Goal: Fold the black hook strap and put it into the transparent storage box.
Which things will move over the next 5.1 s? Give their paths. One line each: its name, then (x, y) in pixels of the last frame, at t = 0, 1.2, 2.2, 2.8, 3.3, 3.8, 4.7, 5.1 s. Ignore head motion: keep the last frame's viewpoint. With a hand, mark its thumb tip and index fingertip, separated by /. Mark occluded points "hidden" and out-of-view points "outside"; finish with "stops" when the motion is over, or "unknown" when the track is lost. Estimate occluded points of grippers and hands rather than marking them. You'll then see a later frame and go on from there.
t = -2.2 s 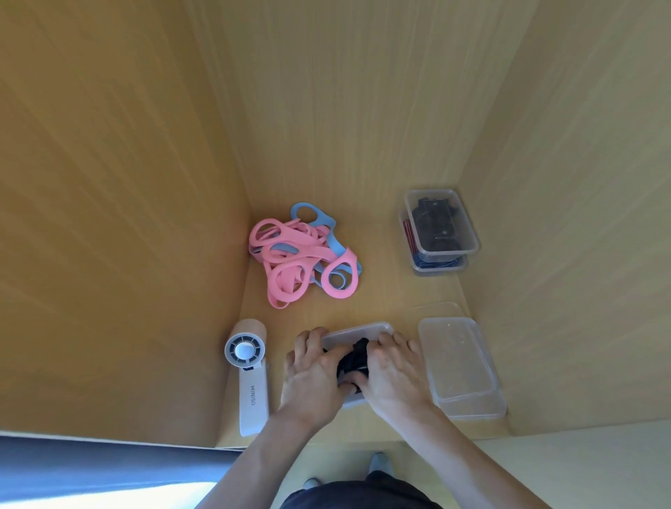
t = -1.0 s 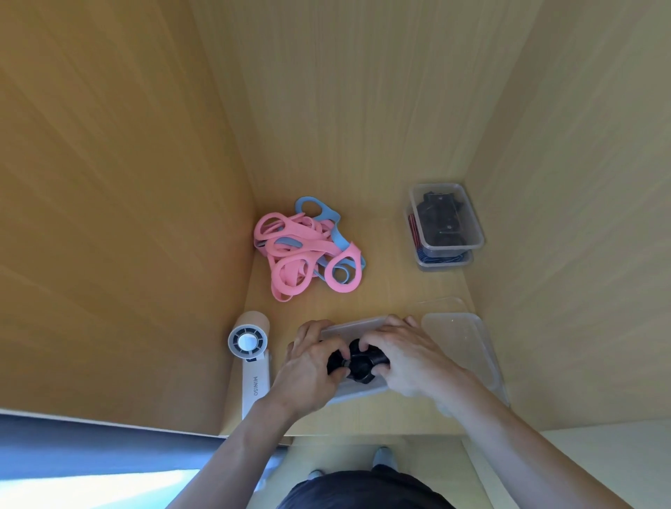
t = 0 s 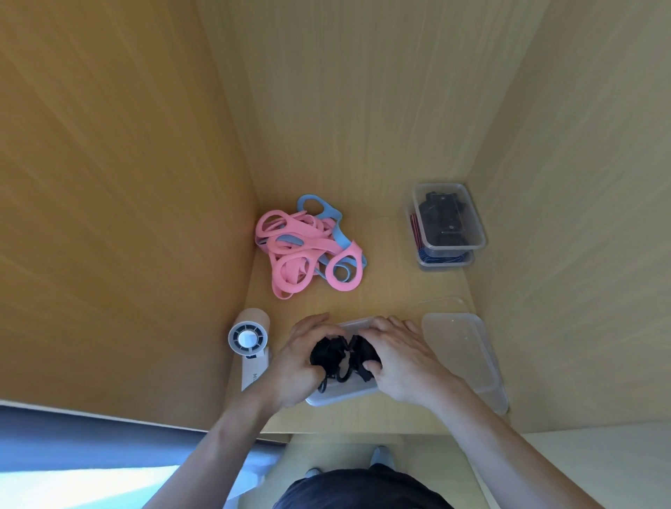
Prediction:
black hook strap: (345, 358) (347, 349) (366, 348) (360, 343) stops
transparent storage box: (348, 363) (355, 352) (364, 350) (353, 361) (353, 361) (353, 361) (357, 353) (357, 352)
transparent box lid: (457, 348) (457, 348) (435, 322) (392, 321) (370, 330) (356, 342) (359, 336) (357, 335)
left hand: (317, 371)/(348, 337) (330, 362)/(338, 322) (376, 370)/(350, 311) (318, 321)/(327, 315) (310, 345)/(301, 322) (302, 357)/(302, 323) (346, 346)/(335, 314) (351, 344)/(342, 307)
right hand: (361, 356)/(354, 331) (411, 344)/(415, 333) (443, 368)/(450, 379) (433, 354)/(428, 359) (403, 295)/(400, 290) (389, 315)/(383, 309) (389, 318)/(383, 319) (389, 317)/(385, 320)

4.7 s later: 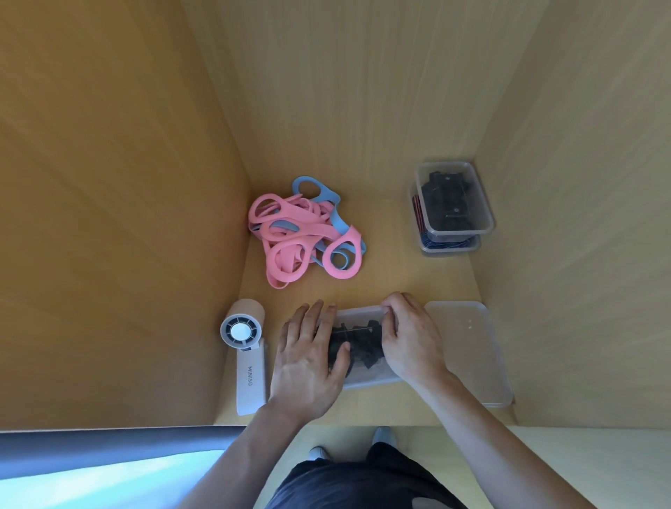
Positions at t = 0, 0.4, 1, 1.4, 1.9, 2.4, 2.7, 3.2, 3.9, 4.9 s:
black hook strap: (358, 344) (358, 344) (358, 344) (358, 344) (358, 344) (358, 344) (366, 346) (363, 347) (360, 327) (443, 187)
transparent storage box: (356, 349) (356, 348) (357, 345) (357, 344) (359, 344) (363, 349) (365, 347) (361, 342) (359, 326) (447, 197)
transparent box lid: (356, 344) (356, 344) (357, 341) (357, 340) (360, 340) (363, 345) (366, 342) (361, 334) (362, 310) (453, 189)
left hand: (344, 342)/(332, 308) (349, 341)/(340, 300) (364, 353)/(339, 301) (373, 368)/(342, 309) (371, 386)/(337, 307) (374, 398)/(341, 306) (371, 393)/(348, 299) (358, 373)/(345, 286) (344, 304)/(330, 266) (305, 297)/(310, 280)
right hand: (390, 311)/(384, 312) (390, 309)/(386, 313) (390, 301)/(382, 310) (390, 302)/(383, 310) (393, 310)/(381, 308) (395, 311)/(383, 309) (361, 352)/(369, 299) (366, 370)/(370, 295) (387, 321)/(375, 299) (428, 239)/(452, 203)

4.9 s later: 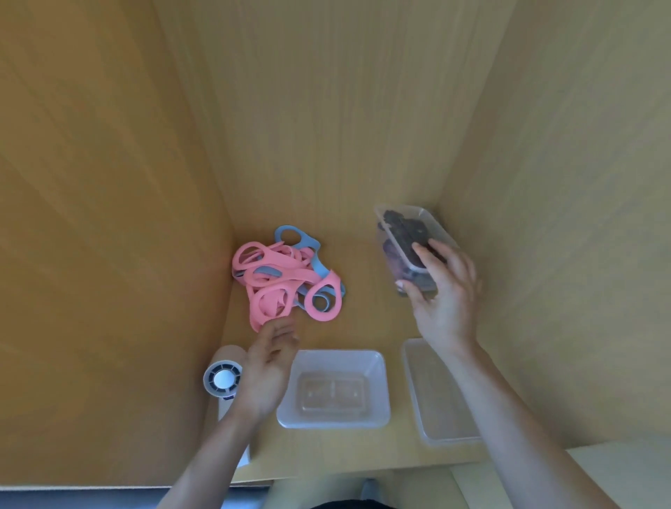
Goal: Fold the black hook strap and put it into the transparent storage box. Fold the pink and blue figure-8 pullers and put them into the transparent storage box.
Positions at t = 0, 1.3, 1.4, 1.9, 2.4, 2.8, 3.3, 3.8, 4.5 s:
black hook strap: (409, 236) (426, 225) stops
transparent storage box: (414, 245) (430, 228) stops
transparent box lid: (418, 237) (435, 222) stops
pink figure-8 puller: (282, 285) (282, 285) (282, 285) (274, 285) (317, 239) (304, 206) (371, 232) (353, 282) (357, 293)
pink figure-8 puller: hidden hidden hidden hidden (281, 260) (281, 260) (281, 260) (280, 263) (284, 222)
left hand: (291, 338)/(296, 321) (288, 393)/(279, 348) (278, 397)/(271, 351) (246, 369)/(256, 337) (271, 326)/(276, 309) (273, 321)/(264, 312) (265, 315)/(265, 318) (270, 277)/(277, 279) (275, 199)/(284, 209)
right hand: (401, 281)/(419, 249) (312, 314)/(306, 310) (303, 321)/(292, 311) (290, 277)/(290, 282) (346, 195)/(336, 206) (367, 143)/(355, 151) (382, 143)/(381, 155) (351, 263)/(358, 267) (357, 291)/(360, 296)

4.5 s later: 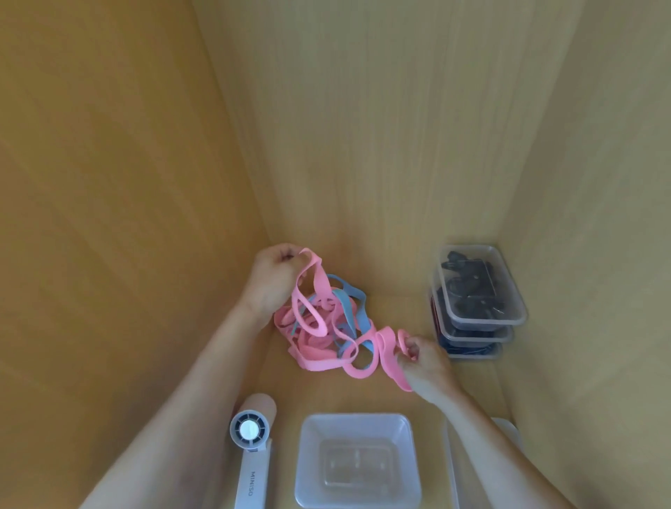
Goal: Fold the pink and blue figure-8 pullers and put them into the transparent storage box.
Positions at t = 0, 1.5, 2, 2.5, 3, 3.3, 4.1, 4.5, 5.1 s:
pink figure-8 puller: (389, 355) (392, 366) (392, 366) (392, 366) (392, 366) (392, 366) (418, 358) (414, 321) (390, 338)
pink figure-8 puller: (318, 275) (293, 245) (303, 235) (345, 254) (390, 284) (394, 316) (406, 380) (403, 388) (374, 356)
blue figure-8 puller: (347, 315) (314, 329) (312, 343) (322, 337) stops
left hand: (308, 253)/(314, 265) (278, 216)/(287, 242) (279, 208)/(292, 233) (307, 258)/(309, 269) (368, 291)/(365, 297) (375, 324)/(383, 328) (393, 348)/(387, 342) (409, 314)/(397, 307) (368, 282)/(376, 278)
right hand: (392, 350)/(396, 356) (318, 306)/(319, 292) (318, 309)/(311, 292) (391, 294)/(388, 293) (435, 325)/(428, 324) (458, 308)/(444, 310) (456, 341)/(443, 328) (444, 334)/(434, 311) (385, 284)/(380, 273)

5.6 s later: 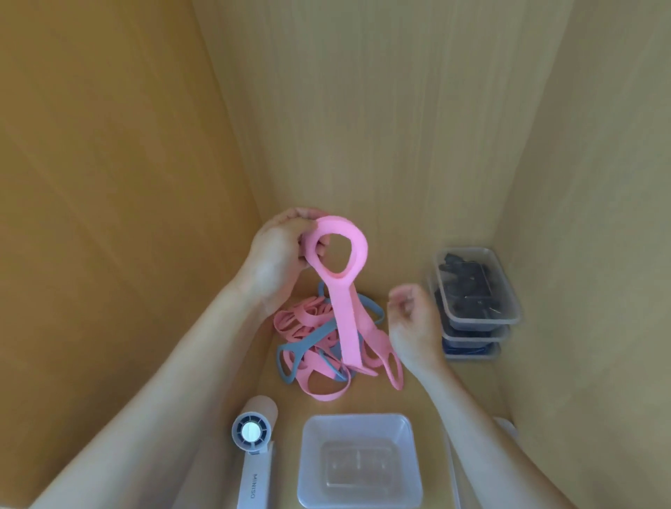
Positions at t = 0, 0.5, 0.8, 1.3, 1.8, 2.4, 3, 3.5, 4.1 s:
pink figure-8 puller: (364, 320) (316, 294) (312, 269) (281, 279) (270, 264) (331, 187) (321, 156) (303, 143) (359, 89)
pink figure-8 puller: (345, 315) (318, 291) (309, 278) (293, 283) (305, 264) (331, 207) (325, 192) (314, 187) (361, 160)
pink figure-8 puller: hidden (371, 343) (365, 343) (347, 287) (354, 248) (384, 192) (357, 196) (346, 190) (383, 166)
left hand: (309, 232)/(327, 223) (299, 201)/(308, 180) (297, 170)/(308, 150) (270, 174)/(290, 150) (293, 131)/(310, 122) (339, 25)/(351, 16) outside outside (355, 171)/(362, 140)
right hand: (391, 304)/(387, 296) (379, 364)/(378, 356) (370, 354)/(370, 352) (356, 242)/(365, 259) (373, 163)/(350, 158) (367, 11)/(366, 8) outside (337, 6)/outside outside

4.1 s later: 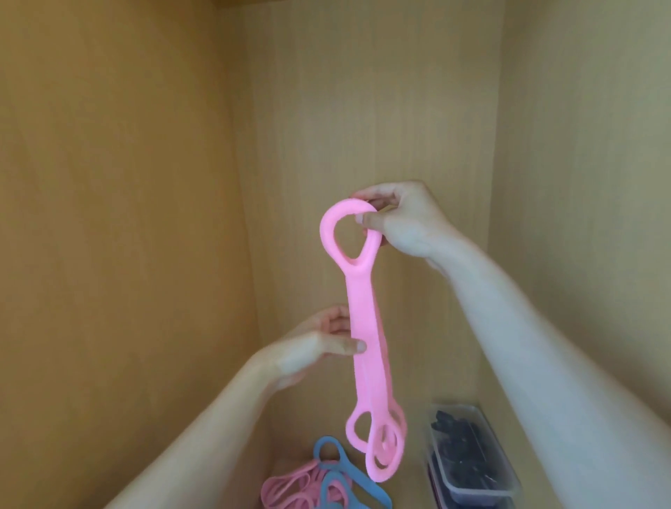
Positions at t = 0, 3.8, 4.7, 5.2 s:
pink figure-8 puller: (375, 341) hidden (378, 468) (390, 473)
pink figure-8 puller: (366, 341) hidden (375, 462) (387, 467)
pink figure-8 puller: (382, 346) hidden (381, 473) (393, 478)

